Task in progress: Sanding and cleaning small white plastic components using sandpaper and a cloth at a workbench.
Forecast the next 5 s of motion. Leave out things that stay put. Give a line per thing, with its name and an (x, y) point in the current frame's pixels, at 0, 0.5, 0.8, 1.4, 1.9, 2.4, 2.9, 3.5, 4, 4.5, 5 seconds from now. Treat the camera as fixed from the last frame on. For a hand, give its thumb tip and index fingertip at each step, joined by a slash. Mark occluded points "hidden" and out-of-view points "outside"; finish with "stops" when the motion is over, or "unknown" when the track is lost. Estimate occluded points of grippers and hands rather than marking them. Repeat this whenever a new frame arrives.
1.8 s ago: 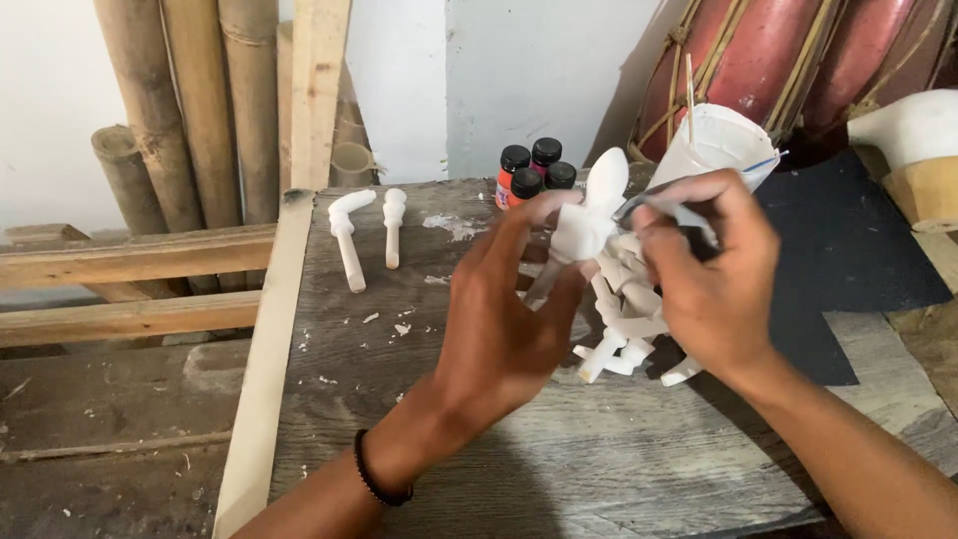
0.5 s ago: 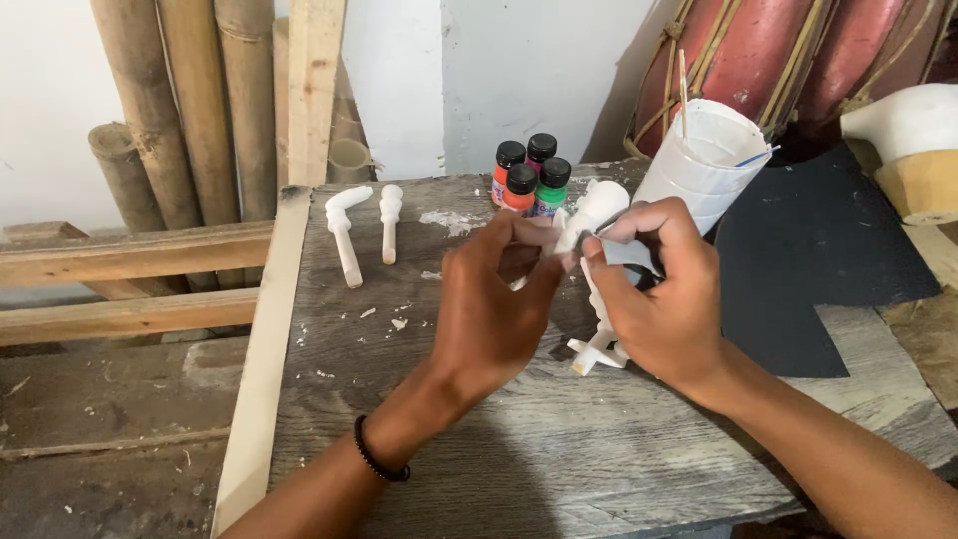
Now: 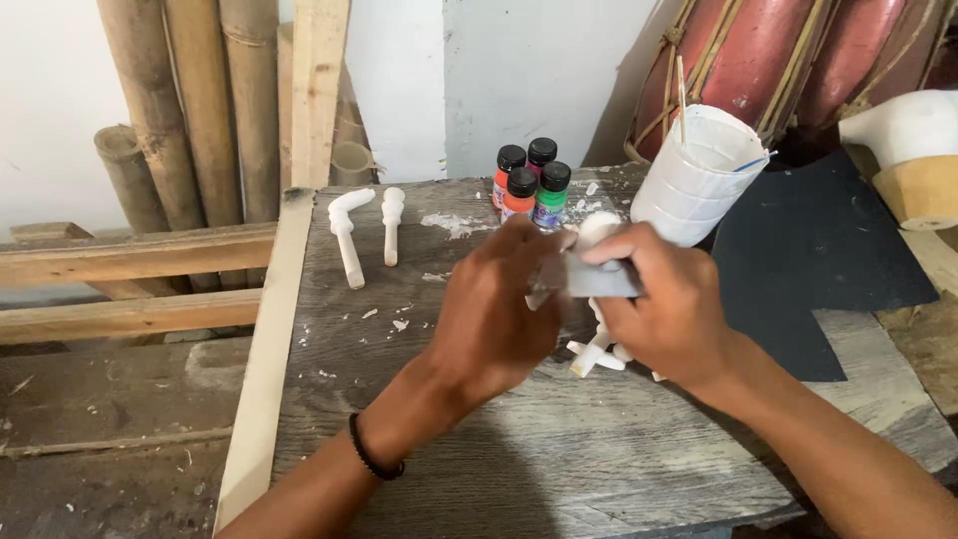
white carved figurine piece with a leaf-shaped tip: (575, 252) (564, 257) (562, 258) (571, 262) (577, 266) (582, 259) (580, 267) (582, 268) (578, 267) (587, 244) (598, 272)
small folded gray sandpaper: (596, 279) (609, 265) (595, 275) (613, 270) (624, 260) (634, 250) (632, 252) (636, 251) (632, 250) (663, 211) (655, 236)
left hand: (550, 291)/(575, 233) (570, 279)/(571, 241) (561, 287)/(565, 240) (569, 289)/(572, 240) (593, 296)/(578, 247) (604, 284)/(582, 238) (598, 301)/(587, 263) (611, 290)/(586, 255) (603, 293)/(575, 249) (578, 266)/(577, 229) (590, 258)/(606, 249)
right hand: (598, 269)/(595, 255) (603, 256)/(600, 247) (593, 255)/(588, 252) (590, 253)/(597, 250) (606, 256)/(608, 244) (611, 255)/(623, 244) (590, 253)/(614, 248) (619, 251)/(628, 245) (609, 248)/(620, 244) (627, 206)/(617, 203) (614, 233)/(600, 229)

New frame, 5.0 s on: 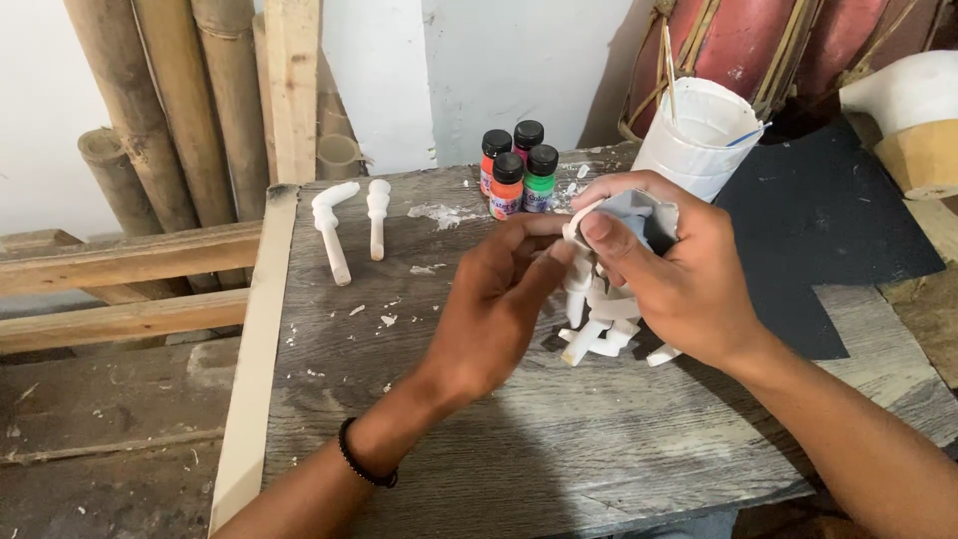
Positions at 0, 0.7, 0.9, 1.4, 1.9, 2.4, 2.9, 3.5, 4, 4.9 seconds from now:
white carved figurine piece with a leaf-shaped tip: (578, 258) (566, 264) (582, 260) (559, 245) (558, 248) (558, 250) (560, 244) (554, 251) stops
small folded gray sandpaper: (635, 217) (631, 225) (649, 201) (629, 235) (625, 233) (632, 227) (633, 211) (623, 221) (622, 231) (626, 237)
left hand: (568, 244)/(586, 233) (554, 240)/(568, 264) (603, 290)/(588, 228) (583, 275)/(551, 213) (578, 273)/(550, 212) (577, 280)/(552, 227) (551, 269)/(554, 233) (553, 269)/(550, 249) (551, 259)/(553, 245) (567, 260)/(565, 224)
right hand: (590, 217)/(579, 212) (585, 241)/(573, 225) (609, 200)/(607, 179) (604, 223)/(599, 217) (593, 228)/(599, 221) (586, 226)/(611, 232) (598, 206)/(628, 221) (584, 220)/(609, 227) (574, 228)/(607, 236) (579, 233)/(612, 228)

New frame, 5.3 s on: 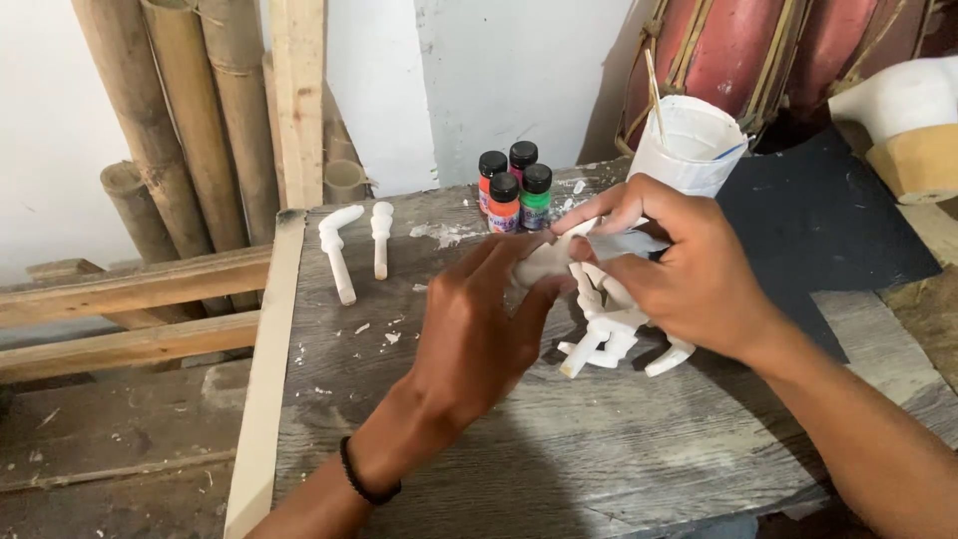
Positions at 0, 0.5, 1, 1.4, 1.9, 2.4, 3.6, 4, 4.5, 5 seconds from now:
white carved figurine piece with a leaf-shaped tip: (548, 258) (548, 265) (555, 266) (561, 262) (540, 265) (571, 275) (574, 262) (558, 261) (549, 256) (581, 254)
small folded gray sandpaper: (626, 243) (615, 251) (613, 249) (601, 246) (598, 245) (609, 247) (615, 232) (604, 233) (600, 240) (634, 214)
left hand: (565, 278)/(549, 242) (567, 283)/(537, 255) (553, 280)/(552, 256) (559, 270)/(550, 261) (557, 278)/(538, 244) (574, 295)/(567, 287) (557, 280)/(560, 272) (544, 266)/(554, 262) (537, 267)/(548, 261) (553, 274)/(556, 264)
right hand: (581, 243)/(614, 245) (569, 254)/(597, 250) (568, 248)/(599, 246) (576, 252)/(613, 238) (562, 256)/(596, 247) (570, 254)/(605, 252) (578, 228)/(633, 246) (569, 241)/(579, 248) (575, 243)/(615, 256) (600, 212)/(642, 230)

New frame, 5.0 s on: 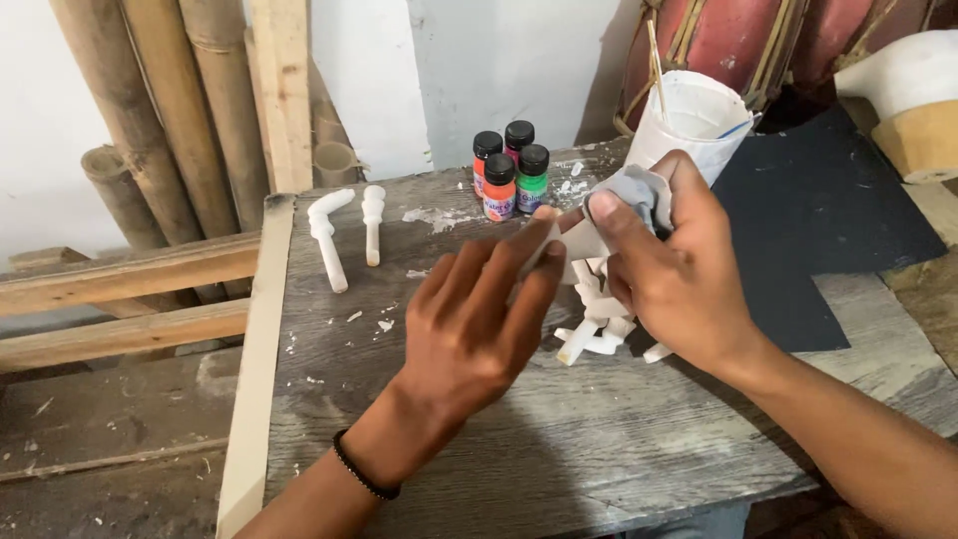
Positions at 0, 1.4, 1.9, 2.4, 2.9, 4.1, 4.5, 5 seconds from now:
white carved figurine piece with a leaf-shaped tip: (576, 240) (536, 245) (544, 253) (562, 265) (548, 261) (541, 241) (542, 242) (558, 238)
small folded gray sandpaper: (633, 196) (631, 222) (623, 241) (634, 243) (619, 243) (645, 229) (644, 239) (645, 192)
left hand: (547, 262)/(550, 251) (514, 229)/(544, 234) (522, 227)/(540, 263) (542, 249)/(559, 274) (528, 238)/(542, 268) (562, 251)/(553, 241) (559, 247)/(552, 264) (560, 264)/(571, 252)
right hand: (597, 195)/(641, 214) (588, 216)/(594, 213) (557, 242)/(578, 205) (580, 229)/(564, 219) (572, 240)/(556, 199) (591, 210)/(593, 197) (587, 221)/(589, 205) (617, 187)/(590, 180)

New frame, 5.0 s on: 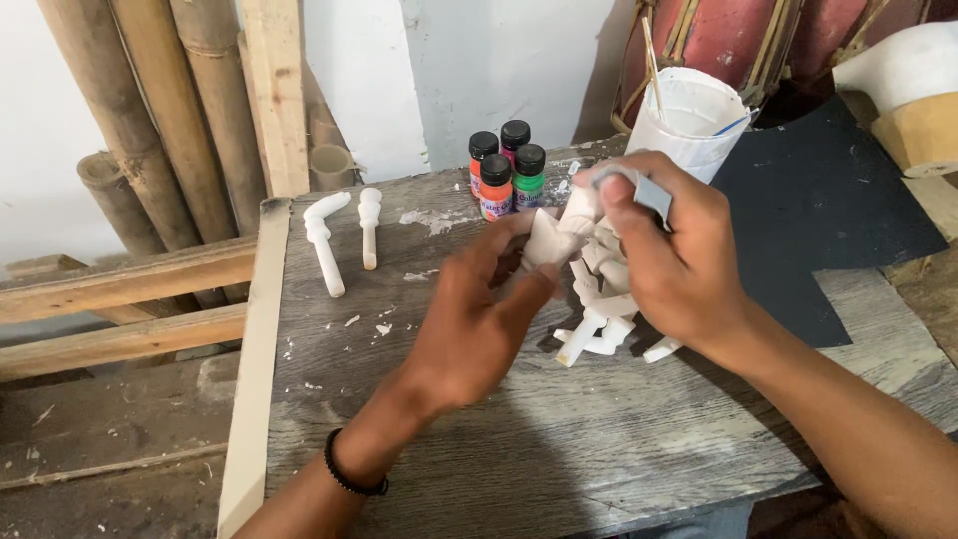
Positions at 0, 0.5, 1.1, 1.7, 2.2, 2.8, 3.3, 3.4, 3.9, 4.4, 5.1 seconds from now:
white carved figurine piece with a leaf-shaped tip: (554, 238) (531, 220) (512, 233) (533, 233) (533, 231) (542, 231) (532, 231) stops
small folded gray sandpaper: (641, 190) (643, 196) (575, 266) (618, 202) (597, 217) (599, 206) (592, 238) (595, 232) (585, 241) (581, 247) (585, 252)
left hand: (556, 264)/(568, 252) (553, 255)/(534, 184) (530, 258)/(531, 202) (569, 263)/(534, 221) (568, 255)/(526, 261) (572, 263)/(543, 225) (567, 260)/(538, 238) (566, 262)/(535, 247) (567, 265)/(536, 235) (558, 262)/(536, 228) (562, 260)/(542, 223)
right hand: (612, 185)/(585, 178) (615, 191)/(623, 176) (568, 240)/(553, 239) (594, 216)/(613, 167) (581, 216)/(587, 195) (598, 200)/(604, 195) (575, 224)/(565, 215) (607, 213)/(574, 207) (583, 226)/(581, 216) (621, 221)/(560, 226) (594, 220)/(566, 231)

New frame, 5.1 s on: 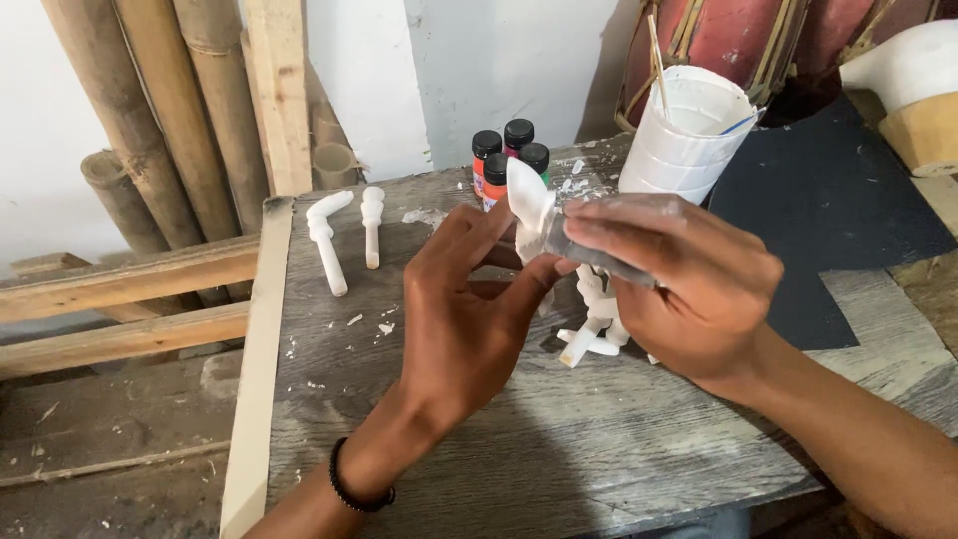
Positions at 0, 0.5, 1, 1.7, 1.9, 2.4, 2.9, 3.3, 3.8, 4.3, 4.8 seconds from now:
small folded gray sandpaper: (590, 252) (597, 253) (607, 246) (608, 243) (601, 254) (606, 256) (593, 248) (605, 253) (598, 255) (595, 260) (598, 264)
left hand: (567, 260)/(547, 223) (568, 265)/(541, 213) (574, 265)/(548, 220) (565, 260)/(537, 193) (577, 267)/(551, 212) (593, 279)/(569, 237) (582, 271)/(566, 230) (584, 271)/(560, 243) (579, 268)/(562, 216) (571, 262)/(552, 214) (567, 265)/(534, 211)
right hand: (599, 220)/(571, 230) (591, 232)/(587, 226) (597, 222)/(586, 215) (595, 216)/(582, 216) (594, 236)/(581, 224) (594, 244)/(580, 222) (602, 231)/(579, 218) (597, 235)/(582, 211) (588, 251)/(589, 220) (622, 241)/(572, 230) (619, 238)/(575, 228)

